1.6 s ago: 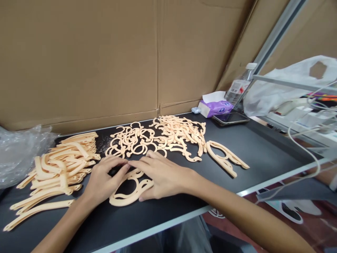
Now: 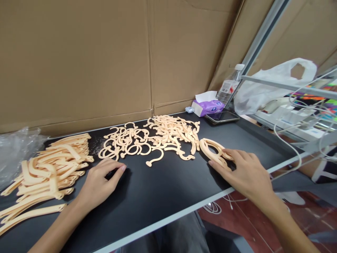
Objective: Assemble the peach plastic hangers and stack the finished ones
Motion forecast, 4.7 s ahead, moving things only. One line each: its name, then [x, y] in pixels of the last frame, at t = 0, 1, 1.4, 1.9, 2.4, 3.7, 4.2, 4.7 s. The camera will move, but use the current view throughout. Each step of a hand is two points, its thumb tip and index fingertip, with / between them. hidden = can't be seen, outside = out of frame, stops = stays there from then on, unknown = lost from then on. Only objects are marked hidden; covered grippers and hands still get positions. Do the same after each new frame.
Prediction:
folded peach hanger: [217, 152] [226, 146] stops
long peach hanger arm: [53, 176] [53, 176] [53, 176] [53, 176] [53, 176] [42, 187] [66, 183] [91, 178]
left hand: [126, 168]/[126, 170] [126, 168]/[126, 170] [124, 168]/[126, 171] [123, 169]/[126, 171] [122, 168]/[125, 169] [57, 186]/[52, 183] unknown

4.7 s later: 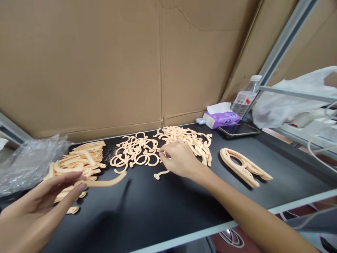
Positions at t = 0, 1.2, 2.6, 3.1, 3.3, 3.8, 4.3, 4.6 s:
long peach hanger arm: [103, 183] [147, 172] [162, 150] [166, 143] [173, 141] [164, 156] [161, 163] [161, 163]
peach hanger hook: [164, 172] [164, 172] [164, 172] [160, 177] [156, 172] [135, 163] [139, 164] [134, 164]
left hand: [86, 184]/[77, 174] [135, 158]/[131, 150] [153, 180]/[159, 171] [151, 182]/[155, 181] [149, 175]/[151, 177] [141, 167]/[139, 168] [135, 173]/[140, 167] [136, 173]/[138, 171]
right hand: [163, 153]/[164, 158] [163, 158]/[158, 163] [155, 149]/[162, 157] [160, 141]/[163, 148] [163, 139]/[167, 145] [150, 162]/[153, 160] [149, 173]/[152, 173] [149, 173]/[150, 172]

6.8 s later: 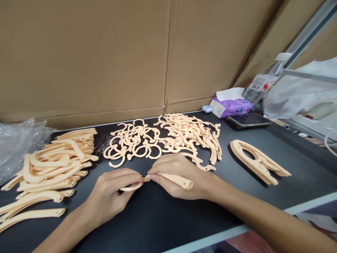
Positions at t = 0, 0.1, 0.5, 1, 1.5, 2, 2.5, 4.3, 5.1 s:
long peach hanger arm: [168, 178] [169, 182] [168, 174] [167, 166] [167, 173] [166, 170] [166, 162] [158, 171] [157, 165]
peach hanger hook: [132, 188] [131, 187] [131, 190] [131, 191] [130, 190] [131, 187] [125, 173] [140, 156] [146, 154]
long peach hanger arm: [30, 214] [30, 214] [30, 214] [30, 214] [30, 214] [30, 214] [30, 214] [78, 222] [125, 192]
left hand: [139, 182]/[145, 185] [138, 181]/[144, 183] [139, 182]/[144, 187] [137, 184]/[144, 188] [137, 184]/[144, 188] [139, 183]/[143, 185] [138, 175]/[138, 178] [69, 249]/[86, 229] [131, 199]/[140, 196]
right hand: [154, 177]/[148, 182] [153, 178]/[148, 185] [155, 174]/[149, 180] [156, 174]/[150, 179] [156, 176]/[149, 183] [155, 176]/[149, 183] [150, 174]/[149, 173] [149, 172]/[153, 176] [152, 167]/[147, 168]

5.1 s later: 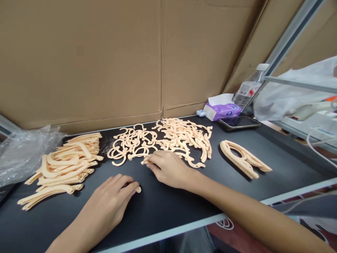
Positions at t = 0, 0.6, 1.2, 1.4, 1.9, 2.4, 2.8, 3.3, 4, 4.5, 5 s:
long peach hanger arm: [154, 162] [155, 162] hidden hidden hidden hidden hidden hidden hidden hidden [154, 171]
peach hanger hook: [144, 153] [145, 150] [144, 151] [144, 153] [141, 155] [140, 157] [143, 155] [141, 155] [141, 159] [141, 161] [142, 152]
long peach hanger arm: [126, 186] [127, 176] [127, 178] [126, 177] [124, 178] [124, 179] [123, 178] [123, 179] [123, 181] [126, 181] [118, 173]
left hand: [131, 190]/[139, 189] [135, 174]/[143, 173] [135, 181]/[140, 178] [137, 180]/[140, 180] [136, 180]/[137, 178] [137, 181]/[137, 182] [135, 181]/[136, 180] [136, 182]/[137, 181] [136, 183]/[137, 182] [136, 184]/[137, 185] [129, 173]/[133, 169]
right hand: [149, 164]/[145, 165] [151, 165]/[154, 170] [146, 166]/[148, 173] [146, 170]/[148, 177] [143, 173]/[145, 177] [143, 174]/[145, 178] [146, 175]/[139, 158] [144, 178]/[142, 165] [146, 179]/[140, 169] [147, 177]/[138, 167] [145, 172]/[141, 170]

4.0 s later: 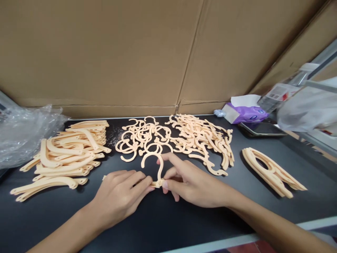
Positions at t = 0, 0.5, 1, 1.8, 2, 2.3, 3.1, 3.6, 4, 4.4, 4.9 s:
long peach hanger arm: hidden hidden [174, 175] [164, 155] [162, 156] [162, 157] [174, 161] [174, 161] [174, 161] [183, 164] [182, 164]
peach hanger hook: [160, 160] [158, 161] [161, 151] [155, 138] [152, 137] [152, 140] [153, 140] [153, 140] [153, 140] hidden hidden
long peach hanger arm: [136, 182] [139, 183] [131, 172] [135, 161] [133, 162] [134, 162] [130, 168] [130, 168] [130, 168] [129, 167] [126, 170]
left hand: [150, 185]/[150, 184] [150, 186]/[149, 187] [143, 173]/[146, 169] [141, 171]/[148, 157] [141, 172]/[146, 162] [144, 184]/[149, 169] unknown
right hand: [164, 184]/[157, 170] [165, 182]/[154, 167] [164, 175]/[159, 172] [168, 157]/[168, 163] [167, 158]/[167, 163] [167, 162]/[165, 163] unknown

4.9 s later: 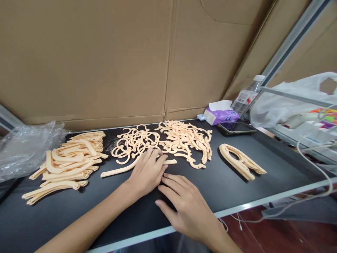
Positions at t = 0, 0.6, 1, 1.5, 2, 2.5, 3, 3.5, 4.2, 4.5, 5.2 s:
long peach hanger arm: [121, 170] [119, 164] [120, 163] [118, 164] [117, 164] [117, 164] [117, 165] [118, 164] [119, 163] [119, 162] [116, 167]
short curved peach hanger end piece: [193, 165] [193, 165] [191, 163] [193, 159] [180, 168] [177, 172] [193, 156] [175, 156] [177, 164] stops
left hand: [165, 165]/[167, 161] [164, 165]/[165, 167] stops
right hand: [159, 199]/[155, 188] [182, 179]/[177, 177] [197, 166]/[197, 167] [196, 167]/[198, 166] [185, 174]/[182, 171] [184, 182]/[178, 179] [198, 150]/[192, 148] [175, 156]/[174, 162] [176, 162]/[176, 166] [177, 162]/[177, 167] [178, 162]/[182, 169]

